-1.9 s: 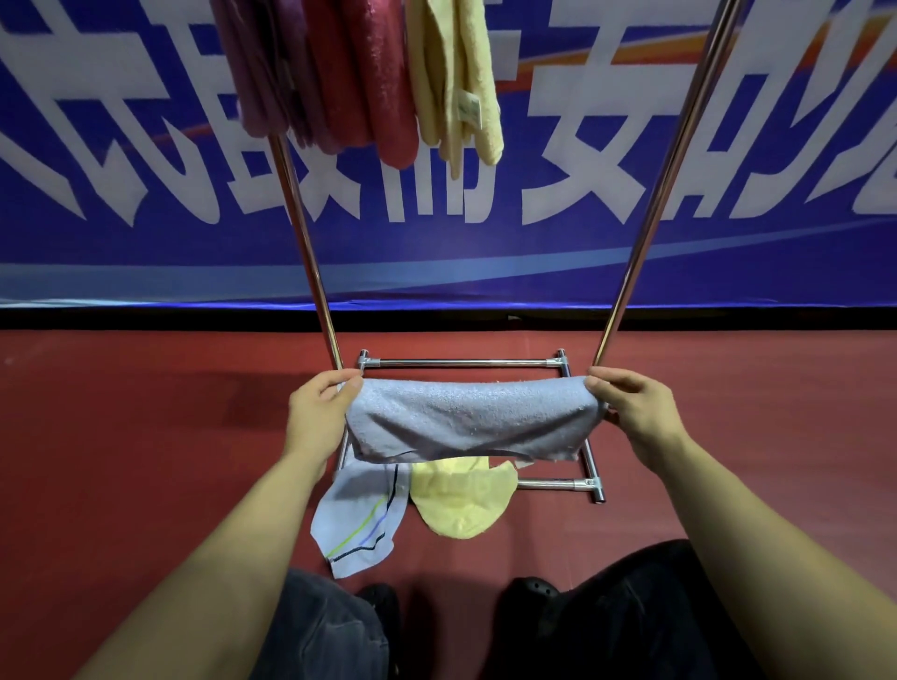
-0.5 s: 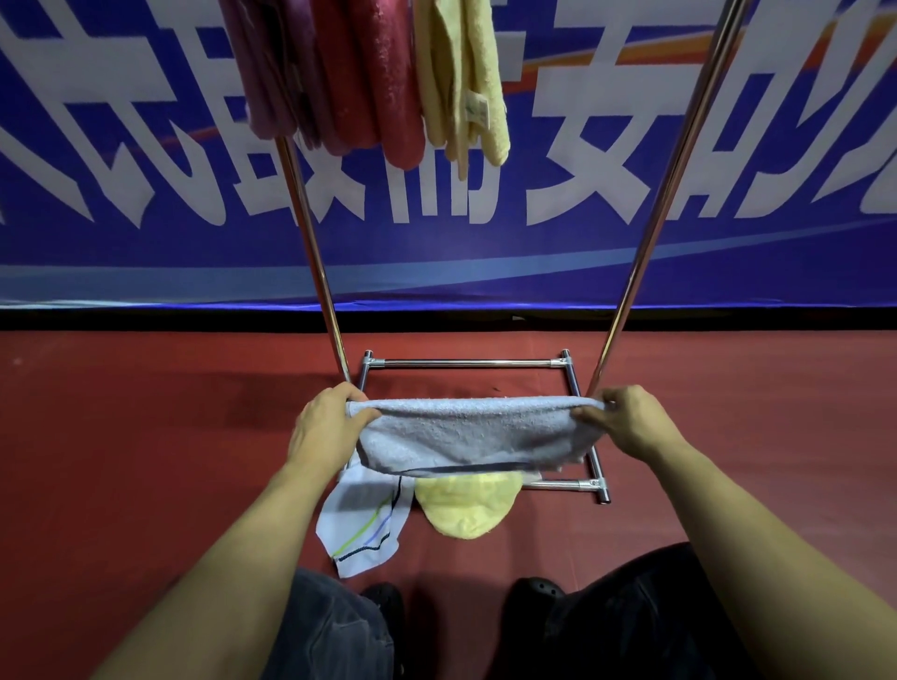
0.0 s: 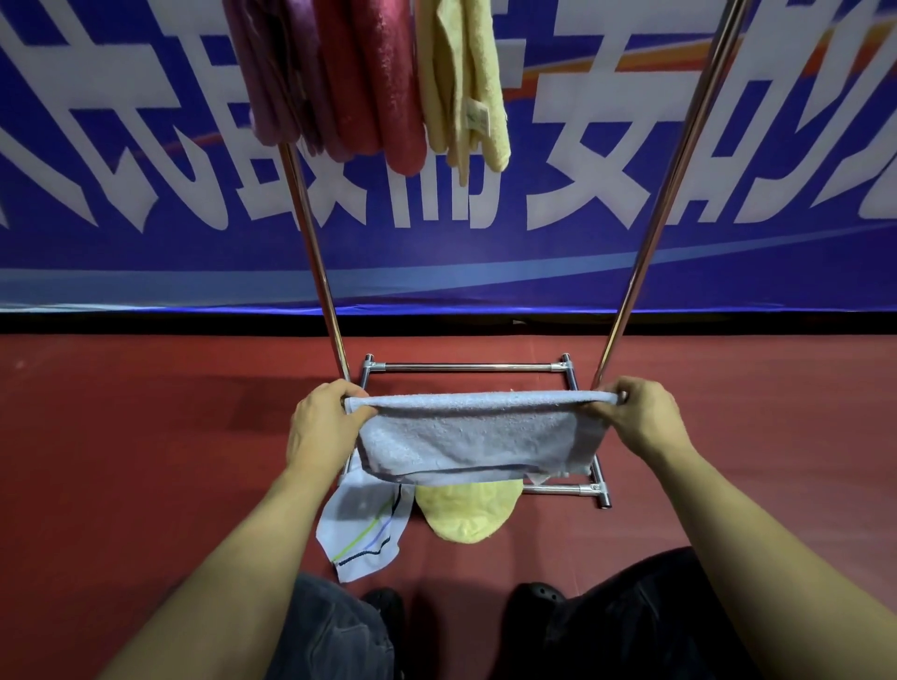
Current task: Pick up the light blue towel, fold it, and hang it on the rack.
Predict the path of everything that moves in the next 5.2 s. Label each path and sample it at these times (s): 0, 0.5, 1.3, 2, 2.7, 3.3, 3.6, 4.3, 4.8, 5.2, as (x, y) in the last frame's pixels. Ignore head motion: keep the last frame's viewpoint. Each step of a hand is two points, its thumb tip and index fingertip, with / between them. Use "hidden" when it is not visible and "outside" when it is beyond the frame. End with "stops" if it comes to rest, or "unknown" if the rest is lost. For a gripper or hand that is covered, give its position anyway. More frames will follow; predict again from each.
light blue towel: (476, 436) (480, 422) (479, 443) (468, 433) (478, 438) (477, 437) (473, 439) (471, 421) (477, 414) (479, 426)
left hand: (371, 409)/(366, 401) (386, 405)/(381, 411) (380, 390)/(387, 417) (377, 393)/(370, 395) (379, 402)/(378, 403) (368, 390)/(379, 397) (364, 392)/(362, 377) (379, 411)/(364, 397) (384, 412)/(372, 406) (384, 389)/(376, 396)
right hand: (584, 406)/(599, 409) (589, 392)/(605, 397) (580, 411)/(586, 412) (565, 445)/(546, 423) (565, 408)/(563, 403) (563, 408)/(567, 403) (571, 420)/(561, 419) (553, 421)/(570, 407) (561, 404)/(586, 410) (574, 393)/(585, 400)

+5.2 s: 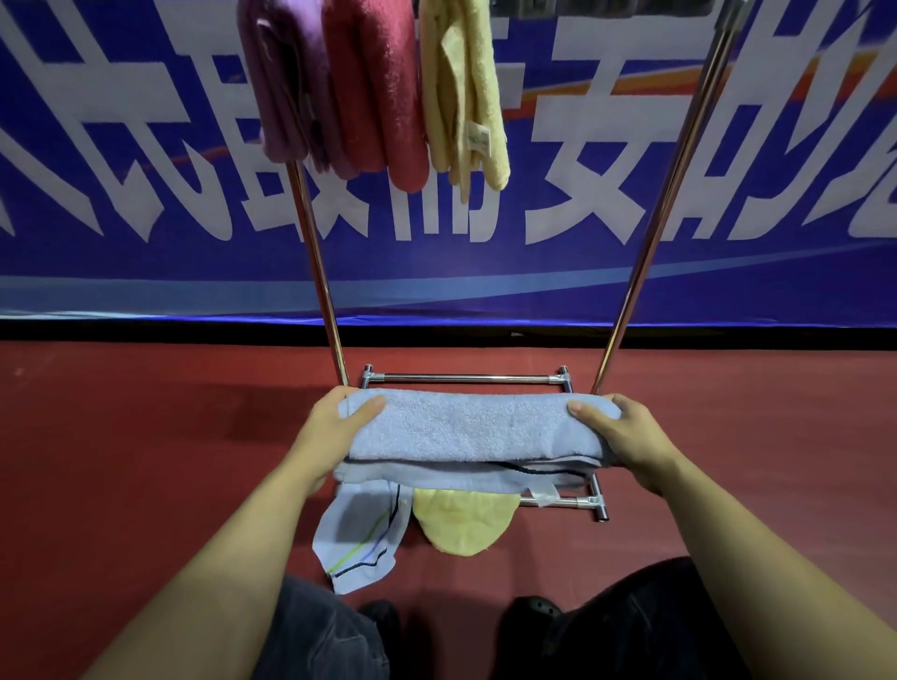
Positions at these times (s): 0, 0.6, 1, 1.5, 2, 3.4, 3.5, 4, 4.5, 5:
light blue towel: (476, 436) (478, 451) (474, 428) (473, 420) (478, 423) (463, 461) (462, 451) (476, 432) (476, 412) (515, 425)
left hand: (384, 399)/(376, 405) (389, 427)/(391, 426) (380, 407)/(384, 397) (376, 413)/(386, 401) (348, 407)/(364, 424) (387, 361)/(375, 358) (392, 338)/(375, 336) (442, 282)/(415, 269) (438, 299)/(413, 290) (478, 458)/(488, 463)
right hand: (570, 404)/(581, 412) (566, 427)/(568, 441) (575, 395)/(559, 394) (581, 392)/(558, 405) (576, 426)/(566, 400) (546, 531)/(509, 502) (539, 533)/(496, 499) (481, 441)/(464, 463) (482, 433)/(469, 435) (527, 379)/(495, 391)

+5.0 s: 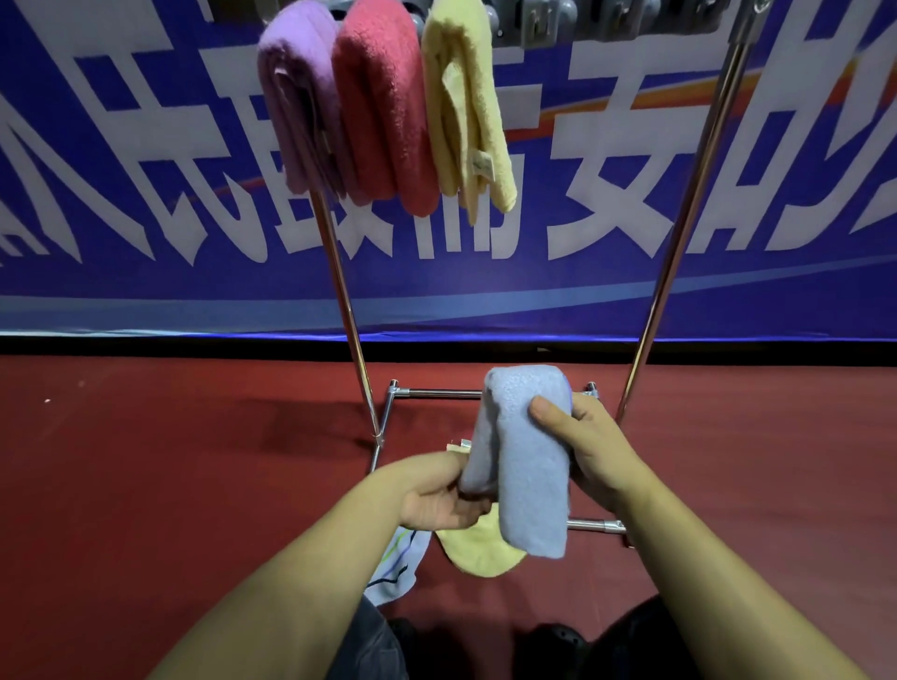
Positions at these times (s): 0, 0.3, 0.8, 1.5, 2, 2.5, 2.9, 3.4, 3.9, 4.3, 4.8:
light blue towel: (523, 446) (524, 450) (522, 438) (497, 382) (532, 367) (564, 183) (572, 40) (553, 85) (543, 90) (546, 99) (546, 99)
left hand: (489, 478)/(499, 484) (474, 405)/(501, 435) (501, 396)/(513, 428) (499, 371)/(488, 402) (518, 329)/(531, 362) (552, 109)/(545, 123) outside (511, 31)/(509, 9) (497, 81)/(498, 104) (492, 305)/(477, 269) (461, 479)/(450, 453)
right hand: (527, 401)/(500, 411) (524, 390)/(507, 408) (532, 383)/(499, 406) (512, 384)/(511, 369) (536, 332)/(546, 321) (590, 101)/(579, 78) outside (583, 55)/(562, 38) (604, 70)/(598, 57) (533, 305)/(539, 273) (490, 485)/(496, 457)

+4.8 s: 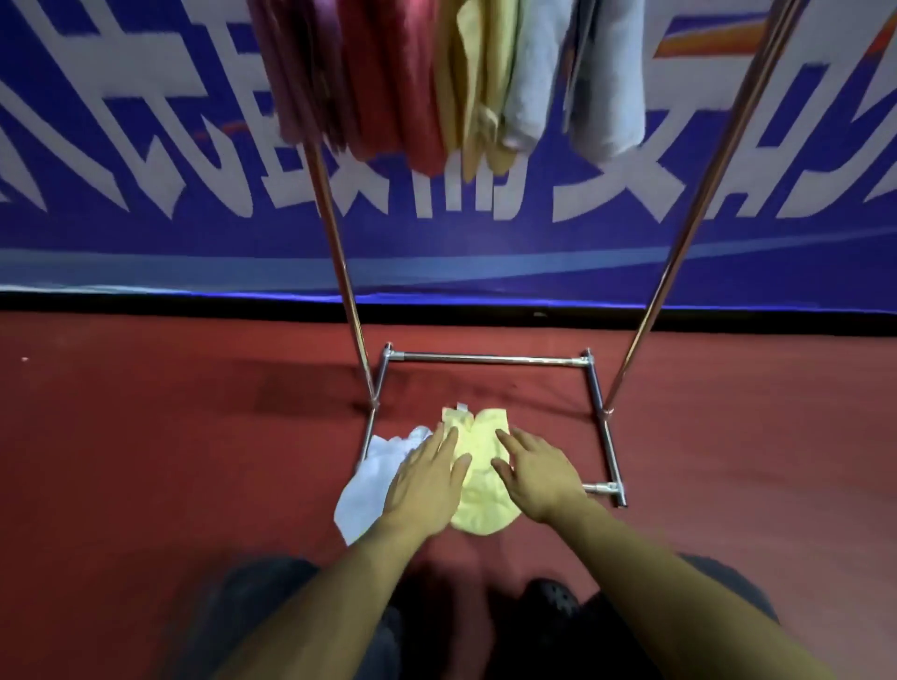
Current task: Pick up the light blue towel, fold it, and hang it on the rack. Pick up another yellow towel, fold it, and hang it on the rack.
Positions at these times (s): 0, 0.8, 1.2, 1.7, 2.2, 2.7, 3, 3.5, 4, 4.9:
yellow towel: (479, 472) (475, 451) (474, 453) (481, 420) (475, 417) (505, 557) (493, 509) (479, 539) (500, 538) (469, 526)
left hand: (465, 450)/(453, 424) (455, 468)/(435, 462) (459, 464)/(451, 473) (469, 407)/(475, 426) (500, 331)/(523, 369) (498, 332)/(493, 341) (499, 370)/(502, 370) (463, 384)/(468, 388) (500, 438)/(473, 400) (394, 381)/(386, 375)
right hand: (494, 456)/(499, 427) (500, 486)/(513, 473) (495, 478)/(505, 476) (484, 398)/(486, 396) (516, 212)/(519, 191) (505, 404)/(470, 430) (503, 430)/(510, 400) (529, 410)/(521, 435) (556, 439)/(521, 429) (586, 448)/(599, 438)

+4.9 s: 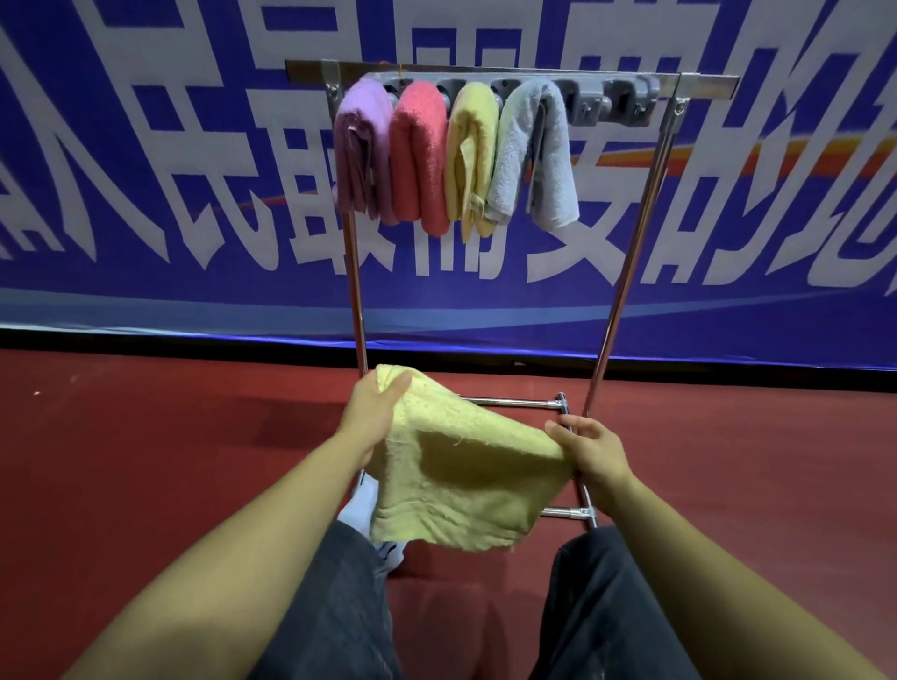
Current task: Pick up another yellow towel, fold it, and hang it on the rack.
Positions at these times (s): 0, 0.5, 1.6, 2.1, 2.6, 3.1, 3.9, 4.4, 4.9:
yellow towel: (462, 463) (465, 475) (471, 459) (472, 439) (471, 431) (466, 432) (473, 425) (480, 404) (490, 483)
left hand: (410, 369)/(400, 375) (366, 374)/(368, 391) (372, 370)/(366, 358) (371, 367)/(364, 347) (366, 361)/(361, 339) (357, 358)/(355, 338) (366, 365)/(360, 363) (355, 322)/(357, 338) (451, 358)/(454, 370)
right hand: (546, 424)/(556, 422) (564, 440)/(563, 433) (573, 370)/(565, 369) (580, 397)/(590, 367) (587, 365)/(597, 350) (582, 381)/(582, 357) (584, 378)/(585, 380) (599, 341)/(589, 358) (496, 380)/(495, 413)

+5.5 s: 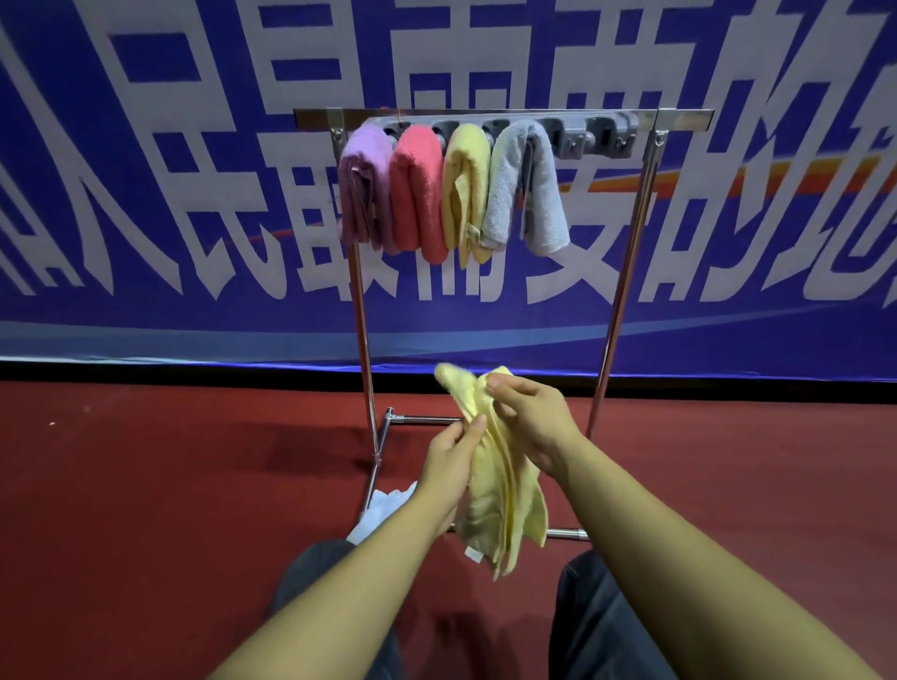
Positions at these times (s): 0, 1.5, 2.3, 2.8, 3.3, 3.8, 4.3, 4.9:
yellow towel: (496, 474) (482, 475) (476, 475) (473, 462) (475, 476) (478, 491) (479, 447) (479, 491)
left hand: (485, 420)/(495, 428) (377, 437)/(390, 434) (370, 404)/(376, 414) (374, 407)/(378, 401) (382, 424)/(384, 419) (388, 465)/(373, 464) (368, 403)/(375, 418) (384, 428)/(374, 433)
right hand: (486, 388)/(484, 383) (602, 407)/(599, 419) (589, 413)/(588, 417) (577, 428)/(579, 432) (560, 436)/(589, 466) (567, 469)/(596, 475) (575, 411)/(571, 420) (567, 432)/(574, 438)

